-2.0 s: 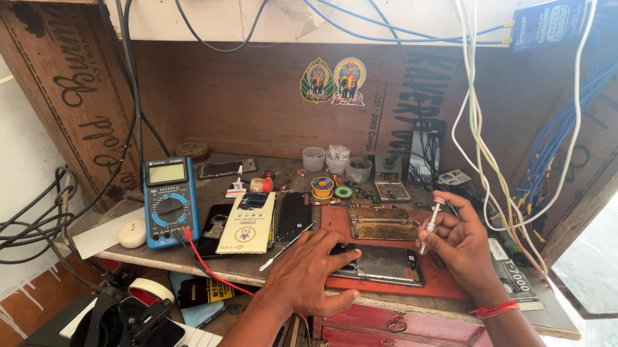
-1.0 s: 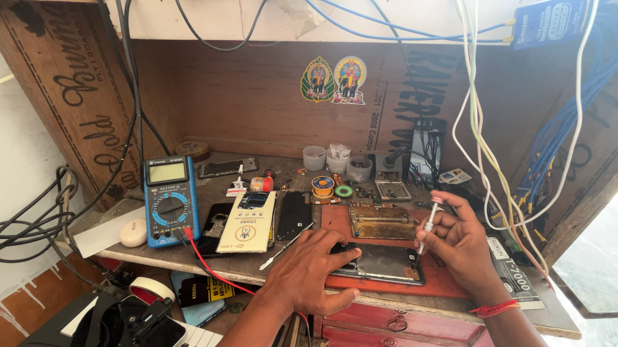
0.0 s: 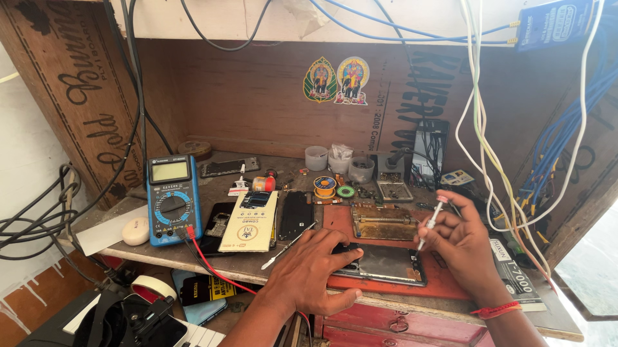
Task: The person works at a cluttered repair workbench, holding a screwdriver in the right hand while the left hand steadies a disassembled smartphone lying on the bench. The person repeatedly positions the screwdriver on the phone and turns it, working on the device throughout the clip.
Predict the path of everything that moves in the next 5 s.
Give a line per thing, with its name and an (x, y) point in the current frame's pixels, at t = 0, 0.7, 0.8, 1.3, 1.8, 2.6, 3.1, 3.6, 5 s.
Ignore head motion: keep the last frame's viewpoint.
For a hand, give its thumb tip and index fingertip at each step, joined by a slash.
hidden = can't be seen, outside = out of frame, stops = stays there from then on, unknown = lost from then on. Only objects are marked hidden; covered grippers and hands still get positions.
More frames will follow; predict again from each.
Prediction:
silver precision screwdriver with pink cap: (432, 222) (433, 221) (433, 221) (433, 220) (433, 221) (470, 212) (470, 213) (470, 214) (462, 215)
right hand: (425, 232)/(438, 195) (425, 230)/(439, 192) (425, 230)/(439, 193) (426, 230)/(441, 192) (425, 232)/(440, 193) (459, 215)/(491, 188) (459, 218)/(490, 190) (459, 217)/(491, 191) (451, 218)/(479, 188)

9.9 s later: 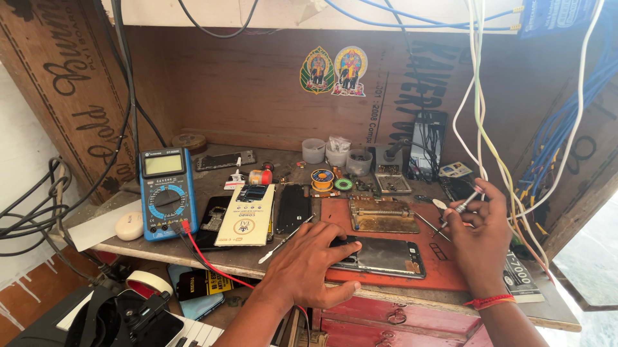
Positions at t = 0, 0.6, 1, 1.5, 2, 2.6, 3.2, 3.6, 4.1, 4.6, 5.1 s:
silver precision screwdriver with pink cap: (461, 208) (462, 208) (467, 207) (489, 213) (471, 256) (432, 230) (376, 231) (373, 230) (368, 230) stops
right hand: (451, 213)/(477, 182) (451, 211)/(478, 182) (456, 210)/(487, 183) (491, 209)/(491, 196) (460, 265)/(455, 255) (415, 240)/(415, 235) (366, 239)/(366, 234) (367, 237)/(360, 235) (373, 238)/(362, 233) (369, 237)/(362, 231) (365, 239)/(358, 232)

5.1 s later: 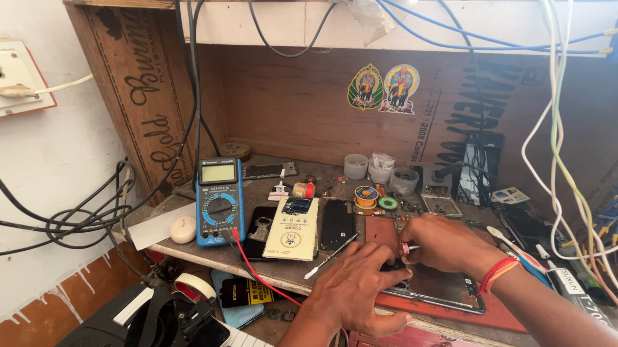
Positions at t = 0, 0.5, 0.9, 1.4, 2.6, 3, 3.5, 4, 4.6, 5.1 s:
silver precision screwdriver with pink cap: (412, 248) (425, 242) (417, 249) (418, 247) (417, 244) (418, 244) (418, 245) (415, 246) (428, 235) (427, 237)
right hand: (409, 262)/(401, 254) (409, 259)/(410, 251) (406, 259)/(413, 255) (412, 256)/(411, 253) (406, 256)/(408, 257) (406, 257)/(410, 257) (407, 258)/(411, 259) (405, 261)/(410, 256) (425, 230)/(408, 195) (429, 250)/(431, 209)

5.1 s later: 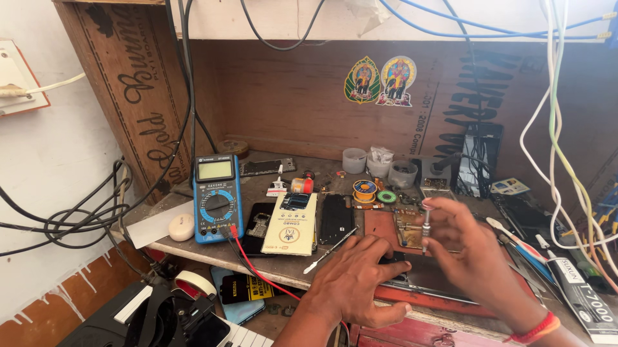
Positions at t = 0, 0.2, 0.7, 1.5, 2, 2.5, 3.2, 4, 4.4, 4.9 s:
silver precision screwdriver with pink cap: (426, 229) (430, 218) (426, 220) (423, 222) (411, 222) (409, 223) (411, 219) (410, 218) (410, 220) (405, 218)
right hand: (428, 242)/(430, 202) (429, 230)/(447, 185) (420, 233)/(441, 189) (417, 234)/(437, 188) (403, 238)/(415, 190) (408, 235)/(409, 191) (410, 233)/(415, 187) (403, 232)/(411, 185) (403, 234)/(414, 187) (402, 230)/(402, 189)

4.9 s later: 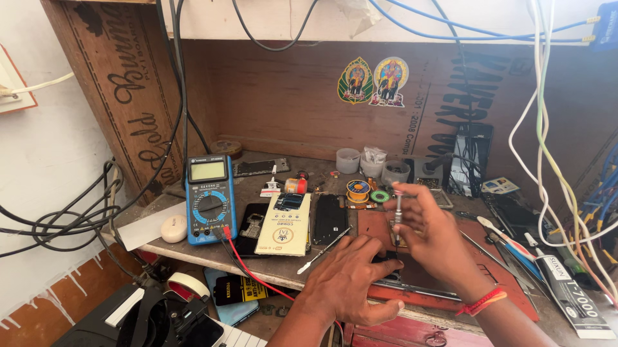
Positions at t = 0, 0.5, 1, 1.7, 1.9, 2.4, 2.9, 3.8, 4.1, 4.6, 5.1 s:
silver precision screwdriver with pink cap: (398, 218) (401, 218) (394, 220) (404, 220) (403, 221) (400, 219) (405, 220) (404, 220) (404, 221) (416, 216) (424, 215)
left hand: (395, 311)/(395, 266) (395, 310)/(395, 267) (395, 310)/(395, 267) (396, 310)/(396, 266) (395, 310)/(395, 267) (394, 309)/(397, 267) (396, 310)/(395, 267) (394, 309)/(395, 266) (394, 308)/(394, 266) (395, 308)/(395, 266) (383, 269)/(383, 248)
right hand: (395, 229)/(395, 188) (394, 230)/(403, 189) (390, 232)/(390, 191) (398, 232)/(408, 191) (399, 232)/(405, 192) (397, 234)/(400, 193) (398, 228)/(409, 188) (402, 232)/(408, 192) (401, 231)/(406, 189) (406, 229)/(428, 182) (412, 225)/(440, 184)

